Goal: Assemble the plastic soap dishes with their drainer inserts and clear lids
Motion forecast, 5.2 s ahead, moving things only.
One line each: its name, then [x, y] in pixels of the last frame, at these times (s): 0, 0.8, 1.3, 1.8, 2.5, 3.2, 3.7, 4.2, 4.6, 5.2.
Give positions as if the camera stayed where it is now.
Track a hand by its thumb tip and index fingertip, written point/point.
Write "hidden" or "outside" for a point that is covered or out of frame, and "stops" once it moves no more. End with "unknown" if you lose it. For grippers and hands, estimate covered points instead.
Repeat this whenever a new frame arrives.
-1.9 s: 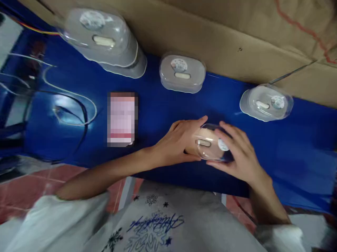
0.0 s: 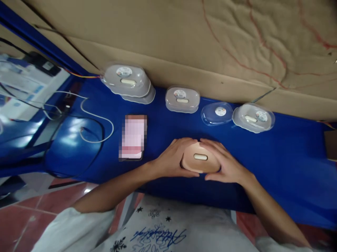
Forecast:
peach slotted drainer insert: [201, 158] [214, 148] [200, 131] [204, 130] stops
cream base of peach soap dish: [201, 157] [197, 157] [196, 164] [203, 153] stops
clear lid of grey soap dish: [183, 98] [183, 98] [183, 98] [183, 98] [175, 96] [245, 135] [207, 161] [192, 101] [180, 100] [182, 100]
grey slotted drainer insert: [183, 101] [183, 101] [183, 101] [183, 101] [175, 99] [239, 135] [204, 162] [189, 166] [176, 158] [168, 141]
cream base of grey soap dish: [183, 101] [183, 101] [183, 101] [183, 101] [177, 100] [238, 139] [204, 164] [189, 168] [175, 159] [168, 165]
left hand: [199, 178]/[198, 141] [196, 174]/[200, 138] [187, 177]/[198, 157] [202, 171]/[204, 149] [196, 182]/[206, 172] [203, 164]/[208, 154] [195, 181]/[199, 137] [181, 192]/[180, 144] [168, 181]/[162, 140] [164, 181]/[153, 142]
right hand: [205, 178]/[200, 142] [219, 152]/[214, 135] [206, 146]/[199, 134] [234, 120]/[223, 107] [178, 112]/[173, 85] [231, 153]/[254, 126] [204, 181]/[212, 152] [194, 118]/[194, 93] [180, 112]/[179, 96] [171, 152]/[163, 132]

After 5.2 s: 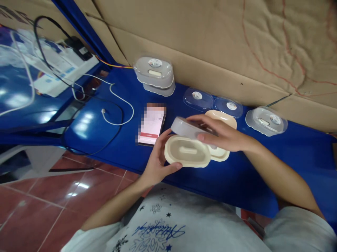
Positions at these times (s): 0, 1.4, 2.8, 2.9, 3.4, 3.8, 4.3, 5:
grey slotted drainer insert: [190, 130] [186, 112] stops
cream base of grey soap dish: [187, 152] [182, 136] [179, 134] [181, 135] stops
clear lid of pale grey soap dish: [269, 120] [263, 118] [258, 138] [257, 138] [259, 150] [256, 148] [255, 117] [259, 119]
pale grey slotted drainer insert: [265, 122] [260, 120] [255, 139] [254, 139] [255, 151] [230, 170] [223, 167] [256, 156]
cream base of pale grey soap dish: [264, 122] [260, 121] [257, 142] [256, 142] [256, 153] [232, 171] [225, 167] [233, 176]
left hand: [182, 167]/[172, 131] [169, 142]/[179, 130] [194, 149]/[201, 137] [196, 148]/[202, 138] [215, 169]/[219, 134] [228, 195]/[217, 148] [220, 192]/[211, 149] [233, 202]/[222, 156]
right hand: [194, 138]/[184, 121] [252, 122]/[264, 105] [248, 147]/[257, 124] [247, 148]/[256, 125] [247, 163]/[257, 130] [246, 161]/[253, 122] [247, 124]/[252, 107] [264, 169]/[254, 143]

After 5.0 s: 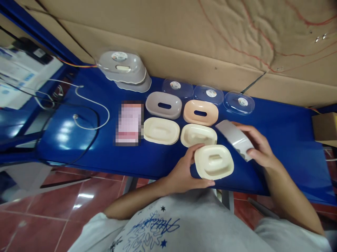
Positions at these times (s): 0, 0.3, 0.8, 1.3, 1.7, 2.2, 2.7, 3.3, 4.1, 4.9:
clear lid of grey soap dish: [177, 89] [177, 89] [177, 89] [177, 89] [177, 89] [177, 89] [177, 89] [177, 89] [176, 91] [157, 134]
grey slotted drainer insert: [164, 106] [164, 106] [164, 106] [164, 106] [164, 106] [164, 106] [162, 105] [160, 136] [162, 134] [160, 136]
cream base of grey soap dish: [162, 131] [162, 131] [162, 131] [161, 132] [160, 132] [161, 131] [156, 148] [160, 138] [162, 135] [159, 136]
pale grey slotted drainer insert: [235, 139] [235, 122] stops
cream base of pale grey soap dish: [214, 162] [225, 163] [229, 143] [234, 144] stops
left hand: [216, 187]/[206, 144] [216, 176]/[217, 147] [220, 153]/[222, 129] [167, 150]/[170, 139] [167, 153]/[172, 143] [139, 151]/[158, 145] [124, 143]/[158, 136] [128, 132]/[164, 125] [138, 129]/[157, 122] [132, 129]/[160, 125]
right hand: [243, 151]/[233, 127] [230, 132]/[231, 116] [227, 148]/[226, 130] [233, 150]/[229, 138] [196, 155]/[188, 144] [165, 146]/[166, 144] [166, 117]/[164, 107] [164, 154]/[160, 146] [175, 103]/[171, 87] [159, 145]/[155, 128]

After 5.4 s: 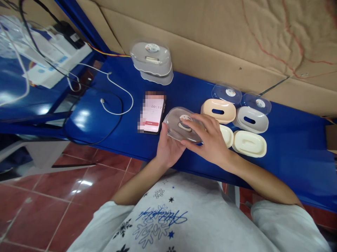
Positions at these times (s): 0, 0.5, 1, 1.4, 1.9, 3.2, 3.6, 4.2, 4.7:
clear lid of peach soap dish: [227, 94] [227, 94] [227, 94] [227, 94] [227, 94] [227, 94] [227, 94] [224, 98] [216, 112]
peach slotted drainer insert: [218, 111] [218, 111] [218, 111] [218, 111] [218, 111] [217, 118] [208, 123] [204, 120] [206, 124]
cream base of peach soap dish: [225, 136] [225, 136] [221, 137] [219, 138] [216, 137] [203, 126] [207, 125] [204, 121] [206, 125]
clear lid of grey soap dish: [184, 124] [190, 128] [204, 127] [187, 79] [193, 80] stops
grey slotted drainer insert: [183, 127] [189, 130] [203, 129] [185, 83] [192, 84] stops
cream base of grey soap dish: [184, 127] [189, 131] [203, 131] [185, 84] [192, 84] stops
left hand: [165, 118]/[183, 118] [172, 125]/[185, 121] [192, 127]/[181, 113] [176, 75]/[170, 74] [183, 74]/[183, 76] [191, 111]/[204, 116] [195, 110]/[209, 116] [190, 107]/[201, 111] [192, 111]/[205, 116]
right hand: [183, 139]/[181, 120] [188, 149]/[190, 123] [202, 153]/[222, 124] [207, 148]/[206, 139] [206, 147]/[200, 141] [219, 134]/[220, 123] [210, 141]/[207, 132] [219, 108]/[220, 94] [211, 127]/[215, 107]

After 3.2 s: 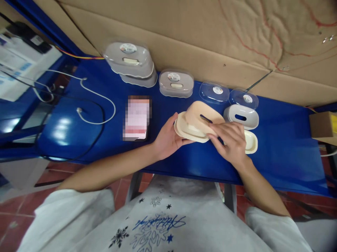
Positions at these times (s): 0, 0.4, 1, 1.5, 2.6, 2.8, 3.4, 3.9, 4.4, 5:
clear lid of peach soap dish: [214, 93] [214, 93] [211, 97] [202, 113] [201, 109] [209, 94] [207, 89] stops
peach slotted drainer insert: [204, 119] [195, 125] [192, 122] [194, 126] [200, 112] [208, 97] [206, 92] stops
cream base of peach soap dish: [192, 129] [194, 128] [192, 124] [193, 127] [200, 112] [208, 98] [206, 93] stops
pale grey slotted drainer insert: [242, 117] [242, 117] [242, 117] [242, 117] [242, 117] [242, 117] [242, 117] [242, 117] [238, 114] [203, 126]
cream base of pale grey soap dish: [247, 141] [247, 141] [247, 141] [247, 141] [247, 141] [247, 141] [237, 138] [214, 130] [196, 128] [195, 127]
left hand: [178, 114]/[193, 117] [181, 112]/[197, 117] [176, 110]/[189, 112] [179, 114]/[193, 117] [176, 108]/[191, 113] [179, 111]/[190, 114] [184, 121]/[196, 123] [188, 122]/[200, 129] [184, 116]/[198, 120] [183, 112]/[200, 118]
right hand: [209, 135]/[208, 124] [200, 143]/[195, 134] [208, 107]/[207, 92] [200, 129]/[201, 108] [202, 126]/[200, 104] [208, 110]/[208, 90] [226, 141]/[227, 132] [201, 145]/[197, 138] [229, 122]/[232, 112] [200, 145]/[195, 132]

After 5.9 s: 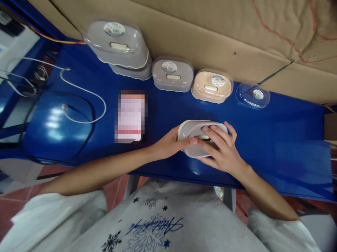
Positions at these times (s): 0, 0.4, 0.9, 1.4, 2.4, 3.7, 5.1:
clear lid of pale grey soap dish: [253, 96] [253, 96] [248, 99] [235, 113] [201, 136] [201, 136] [248, 99]
pale grey slotted drainer insert: [203, 139] [199, 141] [197, 134] [198, 134] [197, 137] [196, 137] [245, 101]
cream base of pale grey soap dish: [202, 139] [201, 141] [197, 135] [197, 136] [197, 137] [194, 138] [243, 101]
left hand: [200, 138]/[206, 127] [200, 141]/[205, 123] [190, 122]/[197, 126] [191, 121]/[195, 127] [191, 119]/[204, 129] [189, 117]/[205, 131] [190, 121]/[201, 129]
right hand: [197, 155]/[192, 142] [197, 161]/[194, 142] [230, 117]/[240, 101] [236, 116]/[237, 108] [201, 155]/[200, 138] [201, 159]/[197, 147] [237, 117]/[250, 95]

